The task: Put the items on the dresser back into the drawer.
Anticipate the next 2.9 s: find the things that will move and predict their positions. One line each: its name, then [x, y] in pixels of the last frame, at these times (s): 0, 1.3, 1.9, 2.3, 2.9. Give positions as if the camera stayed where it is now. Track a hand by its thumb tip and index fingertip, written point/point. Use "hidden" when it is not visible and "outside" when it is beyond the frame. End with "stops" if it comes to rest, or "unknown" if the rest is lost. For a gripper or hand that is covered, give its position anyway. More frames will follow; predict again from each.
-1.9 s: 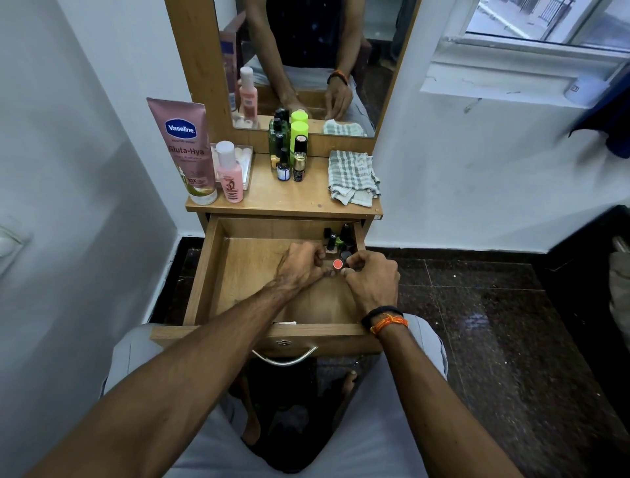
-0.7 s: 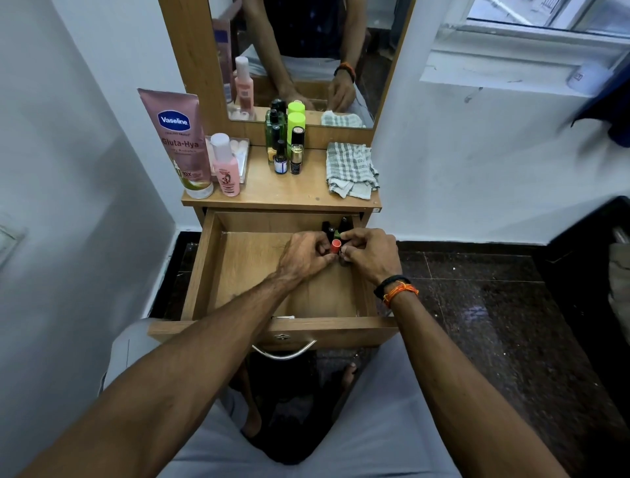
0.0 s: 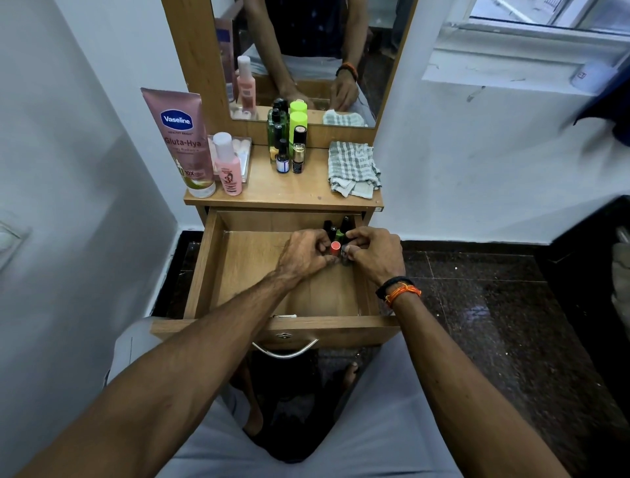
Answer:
pink lip balm tube with red end: [335, 248] [335, 252] [335, 241] [318, 234] [334, 251]
left hand: [336, 259]/[328, 250] [334, 259]/[331, 258] [310, 244]/[327, 243] [315, 237]/[310, 225] [335, 256]/[334, 242]
right hand: [348, 247]/[349, 234] [337, 261]/[336, 245] [350, 235]/[349, 229] [329, 246]/[331, 237] [348, 251]/[351, 244]

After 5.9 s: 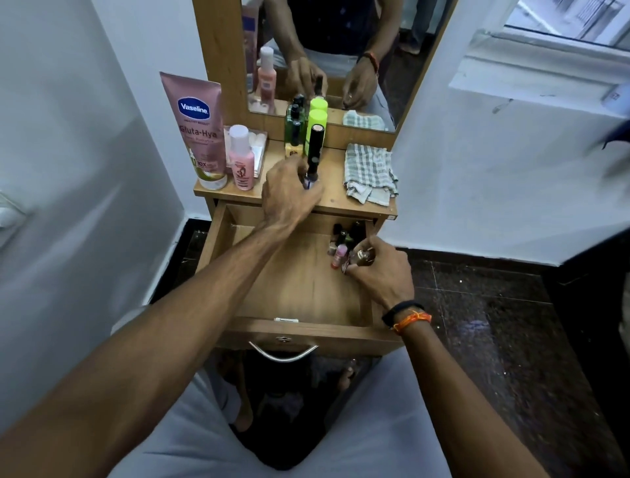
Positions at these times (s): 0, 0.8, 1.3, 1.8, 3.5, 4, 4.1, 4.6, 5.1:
blue nail polish bottle with black cap: [308, 179] [327, 268] [338, 268] [342, 270] [339, 269] [339, 269] [339, 269] [339, 269] hidden
small gold and black bottle: [358, 258] [351, 269] [353, 268] stops
black lipstick tube with pale pink top: [315, 145] [315, 145] [315, 145] [315, 145] [315, 141] [332, 144] [336, 148] [357, 197] [350, 272]
yellow nail polish bottle with black cap: [293, 147] [293, 147] [293, 147] [293, 147] hidden hidden hidden [301, 154] [319, 253]
left hand: [322, 182]/[309, 175] [331, 278]/[326, 269] [340, 274]/[336, 268] [343, 276]/[337, 267] unknown
right hand: [344, 262]/[357, 254] [348, 276]/[354, 261] [354, 271]/[359, 262] [353, 272]/[359, 260] [303, 151]/[320, 150] [321, 157]/[332, 155] [326, 159]/[337, 155] [345, 203]/[358, 205] [340, 280]/[350, 264]

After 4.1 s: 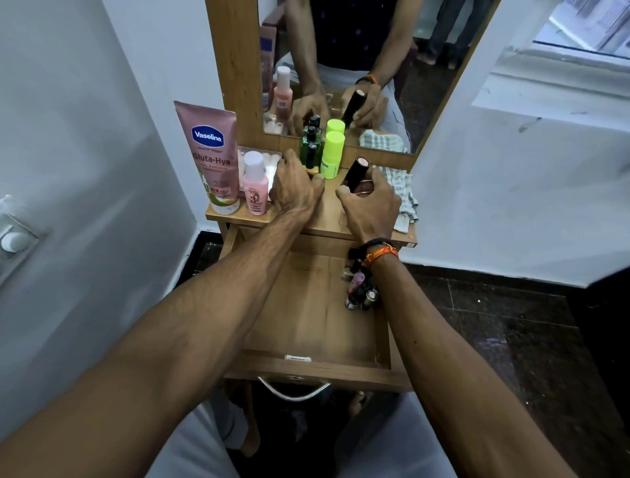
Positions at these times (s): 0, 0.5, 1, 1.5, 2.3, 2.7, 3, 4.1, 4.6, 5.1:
black lipstick tube with pale pink top: [353, 176] [375, 229] [365, 304] [373, 314] stops
yellow nail polish bottle with black cap: hidden [316, 179] [333, 285] [349, 310] [357, 315] stops
green glass perfume bottle: [310, 151] [310, 151] [310, 151] [310, 151] [310, 151] [310, 151] [310, 151] hidden hidden [332, 172]
neon yellow-green bottle: [332, 155] [332, 155] [332, 155] [332, 155] [332, 155] [332, 155] [332, 155] [331, 153] [332, 155] [358, 163]
right hand: [343, 185]/[354, 180] [362, 233]/[375, 234] [355, 312]/[365, 295] [366, 324]/[378, 301] [366, 323]/[382, 301] [367, 325]/[383, 299] [364, 323]/[381, 291] [322, 169]/[337, 154] [320, 165]/[340, 156] [346, 176]/[366, 161]

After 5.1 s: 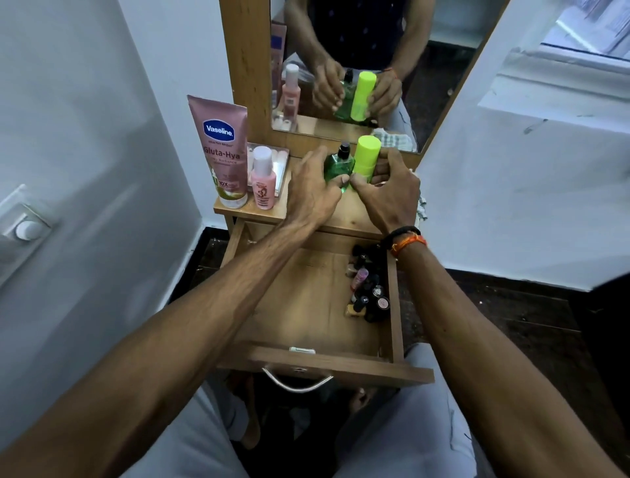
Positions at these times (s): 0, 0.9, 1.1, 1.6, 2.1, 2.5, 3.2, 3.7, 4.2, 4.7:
green glass perfume bottle: [339, 169] [333, 316] [334, 324] [340, 326] [350, 329] [355, 331] [355, 332] [349, 333] stops
neon yellow-green bottle: [365, 160] [363, 315] [363, 323] [364, 328] [372, 332] [376, 331] [372, 335] stops
left hand: [342, 173]/[329, 158] [336, 325]/[327, 311] [335, 335]/[331, 321] [341, 336]/[337, 320] [350, 341]/[342, 321] [356, 340]/[348, 322] [353, 348]/[345, 320] [305, 273]/[294, 267] [237, 189]/[196, 167] [248, 184]/[223, 160]
right hand: [353, 173]/[373, 157] [356, 326]/[369, 295] [358, 333]/[371, 305] [357, 336]/[370, 314] [368, 336]/[382, 315] [372, 337]/[385, 314] [394, 339]/[393, 309] [327, 262]/[332, 251] [257, 191]/[277, 166] [256, 186]/[272, 169]

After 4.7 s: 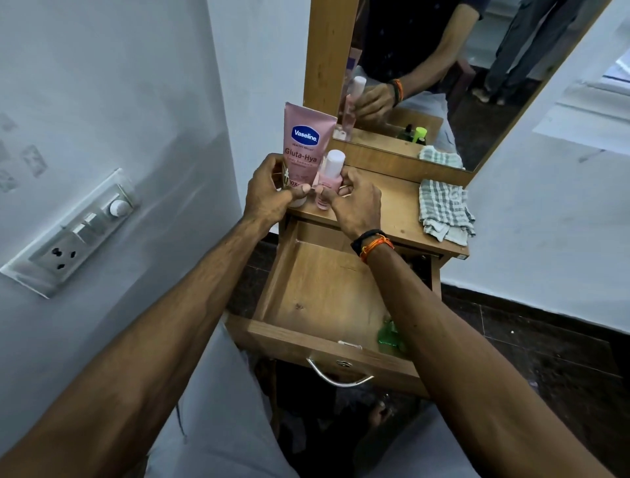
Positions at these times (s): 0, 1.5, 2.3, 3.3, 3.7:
pink Vaseline lotion tube: [303, 155] [318, 241] [323, 274] [335, 285] [343, 282]
small pink bottle with white cap: [329, 180] [349, 317] [368, 289] [374, 291] [377, 293]
left hand: [312, 186]/[291, 163] [325, 274]/[314, 228] [327, 302]/[324, 271] [341, 305]/[333, 285] [346, 306]/[338, 277]
right hand: [320, 188]/[335, 175] [347, 325]/[349, 306] [363, 277]/[370, 272] [377, 273]/[381, 270] [373, 267]/[379, 268]

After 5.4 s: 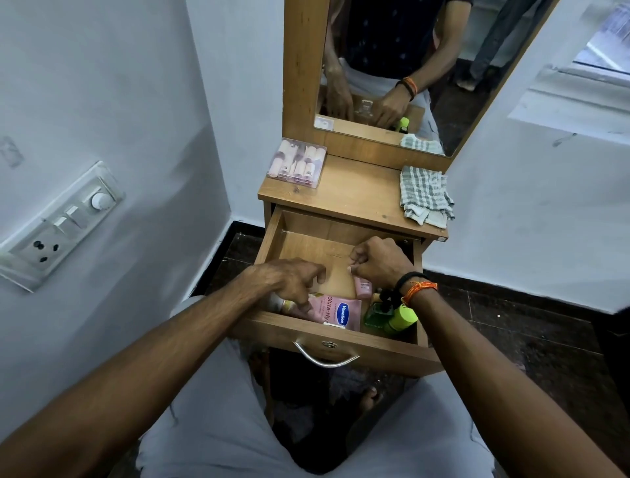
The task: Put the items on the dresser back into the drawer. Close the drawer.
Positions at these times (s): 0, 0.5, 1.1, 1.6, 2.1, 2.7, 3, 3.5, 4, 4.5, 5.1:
clear plastic box of pale pink items: [297, 163] [297, 163] [297, 158] [298, 168] [302, 181] [318, 244] [317, 254] [311, 255] stops
left hand: [312, 305]/[323, 276] [298, 193]/[298, 185] [278, 155]/[273, 154] [276, 160]/[272, 162] [278, 187]/[273, 183] [290, 257]/[289, 240] [297, 252]/[297, 247] [305, 260]/[300, 255] [311, 264]/[311, 255] [315, 299]/[310, 265] [307, 320]/[287, 280]
right hand: [350, 268]/[351, 264] [328, 198]/[323, 198] [309, 163]/[313, 176] [315, 176]/[321, 178] [320, 195]/[328, 191] [344, 264]/[343, 258] [337, 269]/[343, 262] [316, 271]/[333, 260] [327, 258]/[334, 261] [377, 315]/[383, 296] [366, 335]/[402, 307]

